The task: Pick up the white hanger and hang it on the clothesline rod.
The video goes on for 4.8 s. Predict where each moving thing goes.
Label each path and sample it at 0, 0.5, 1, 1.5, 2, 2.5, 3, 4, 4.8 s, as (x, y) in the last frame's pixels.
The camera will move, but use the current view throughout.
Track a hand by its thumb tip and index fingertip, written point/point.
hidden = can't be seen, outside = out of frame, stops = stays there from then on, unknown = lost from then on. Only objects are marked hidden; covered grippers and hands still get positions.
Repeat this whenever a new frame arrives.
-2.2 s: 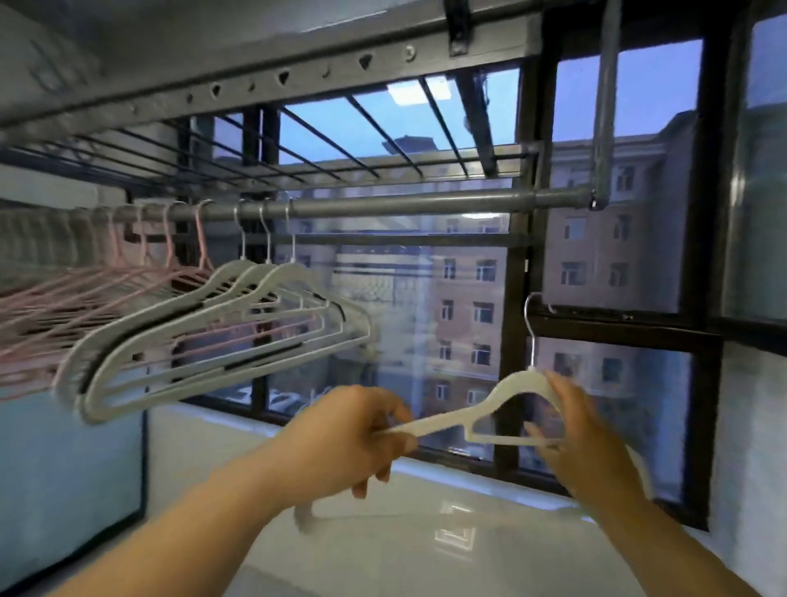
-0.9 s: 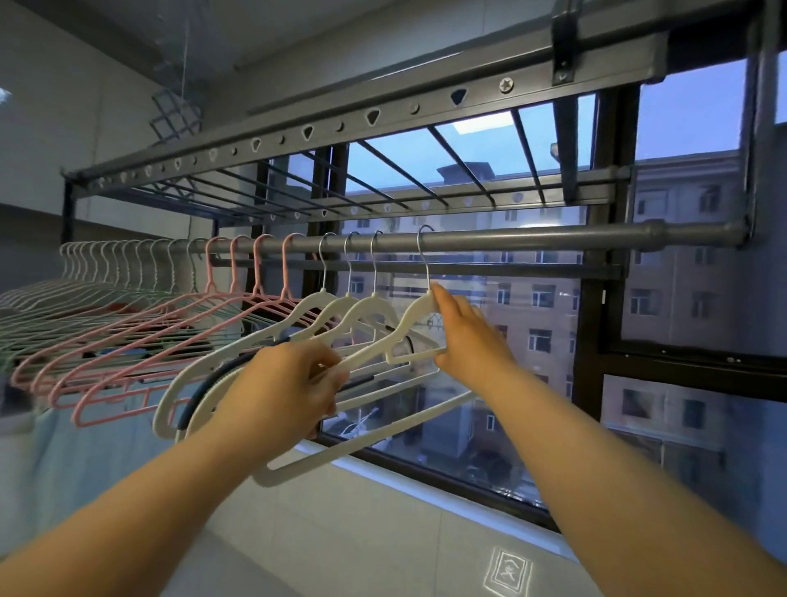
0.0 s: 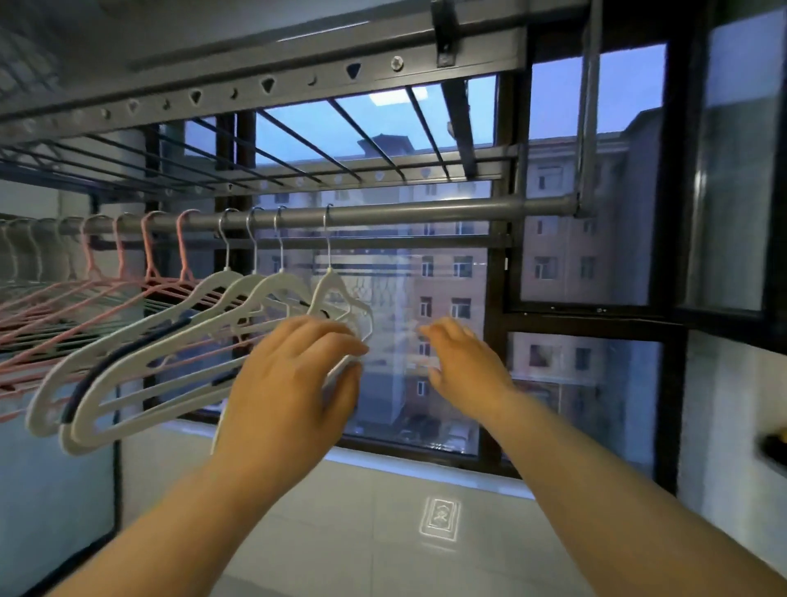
white hanger with dark grip strips: hidden outside outside outside outside outside outside outside (387, 395)
left hand: (357, 367)/(358, 363) (720, 516)/(755, 557) outside outside outside outside outside (735, 491)/(765, 508) (292, 398)/(308, 411)
right hand: (426, 359)/(414, 321) outside outside unknown

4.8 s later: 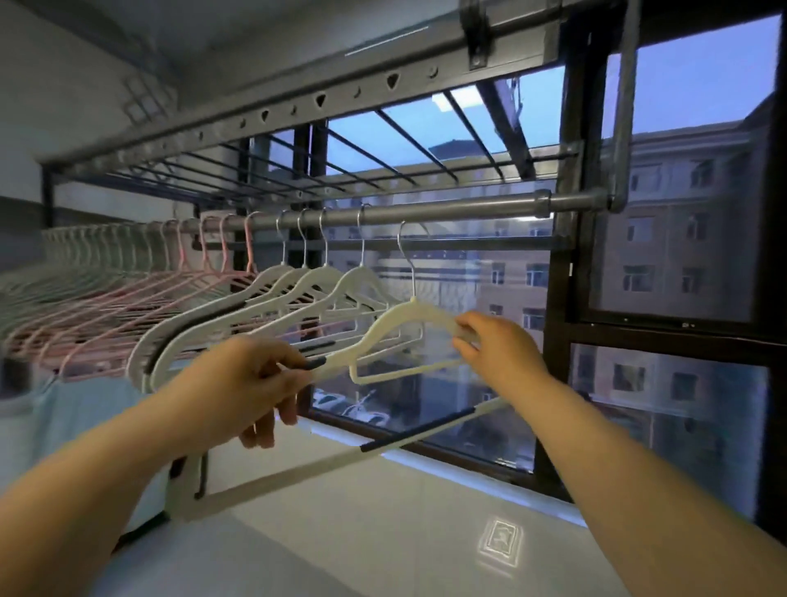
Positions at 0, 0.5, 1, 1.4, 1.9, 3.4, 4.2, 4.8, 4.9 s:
white hanger with dark grip strips: (387, 375) (371, 323) (386, 330) (395, 331) stops
left hand: (307, 370)/(316, 381) (320, 305)/(326, 311) (336, 318)/(344, 325) (350, 300)/(351, 277) (606, 437)/(614, 392) unknown
right hand: (450, 332)/(450, 317) (435, 276)/(430, 277) (439, 287)/(436, 289) (455, 296)/(456, 279) (632, 380)/(617, 368) unknown

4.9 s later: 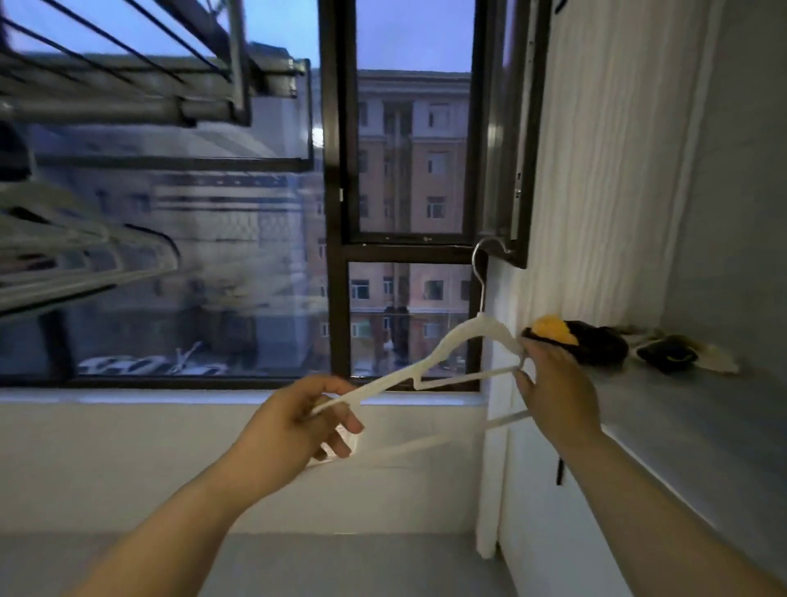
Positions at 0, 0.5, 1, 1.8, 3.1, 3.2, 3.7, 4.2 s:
white plastic hanger: (457, 382) (126, 360) (44, 238) (112, 262) (66, 259) (57, 255) (65, 259) (92, 260)
left hand: (343, 401)/(359, 403) outside outside outside outside outside outside outside/(19, 315)
right hand: (515, 363)/(519, 335) (221, 322)/(223, 292) (149, 213)/(153, 203) (175, 237)/(178, 212) (35, 80)/(75, 73) (51, 90)/(85, 85) (72, 120)/(85, 88) (83, 127)/(85, 89)

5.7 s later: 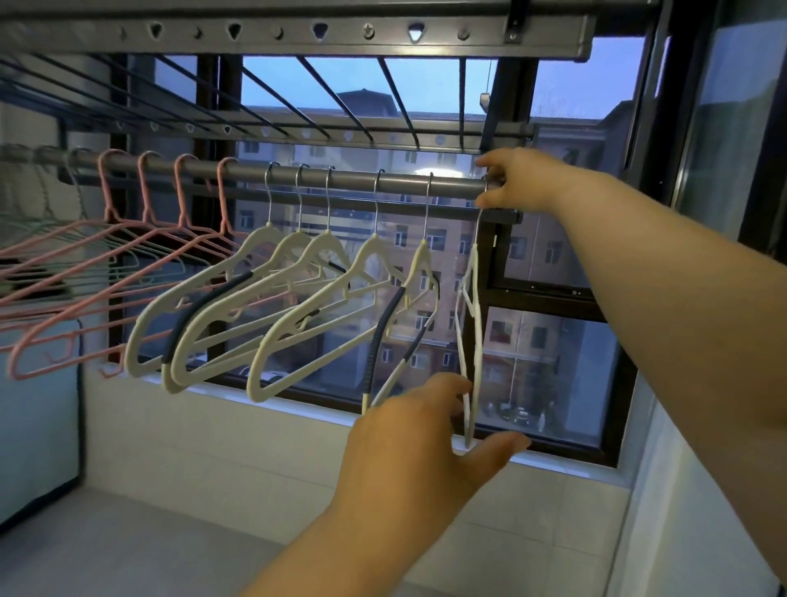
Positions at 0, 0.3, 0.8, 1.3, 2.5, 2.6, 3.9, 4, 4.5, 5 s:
white plastic hanger: (470, 326) (451, 322) stops
white plastic hanger: (289, 295) (289, 295) (289, 295) (289, 295) (295, 295) (292, 295) (274, 286) stops
left hand: (535, 419)/(491, 353) (489, 428)/(449, 386) (80, 291)/(113, 287) (137, 295)/(167, 275) (205, 275)/(235, 285) (202, 274)/(235, 283) outside/(17, 306) outside outside (205, 171)/(238, 171)
right hand: (473, 201)/(470, 157) (478, 164)/(492, 120) (330, 144)/(347, 133) (107, 315)/(182, 268) (243, 379)/(249, 340) (239, 378)/(245, 339) (43, 351)/(101, 347) (10, 359)/(66, 356) outside/(18, 328) (204, 297)/(243, 288)

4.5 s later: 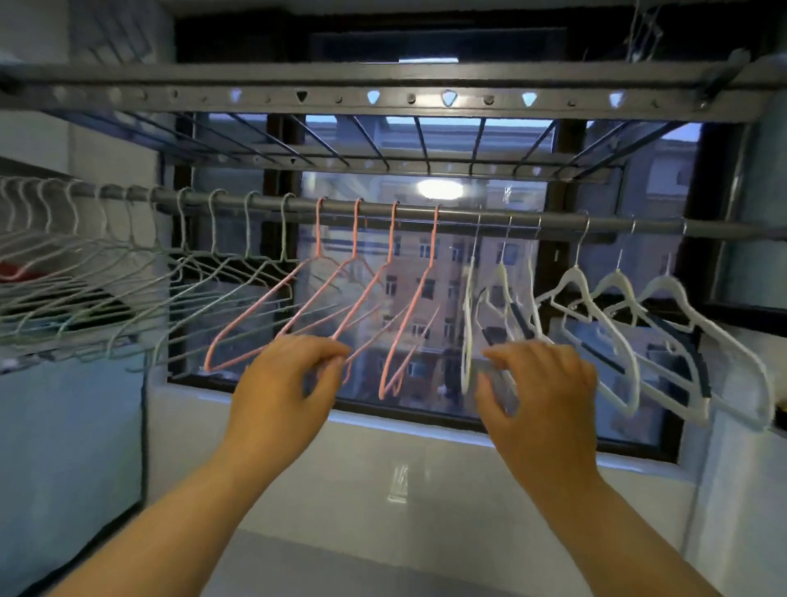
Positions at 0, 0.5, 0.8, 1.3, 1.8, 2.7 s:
white plastic hanger: (531, 314) (533, 318) (530, 318) (515, 321) (510, 326) (529, 326)
left hand: (350, 355)/(352, 356) (531, 232)/(536, 229) (559, 231)/(564, 206) (547, 230)/(549, 225) (534, 231)/(537, 220) (546, 229)/(550, 196)
right hand: (480, 366)/(478, 363) (554, 331)/(563, 322) (536, 320)/(544, 310) (510, 319)/(528, 308) (504, 338)/(518, 316) (536, 340)/(549, 316)

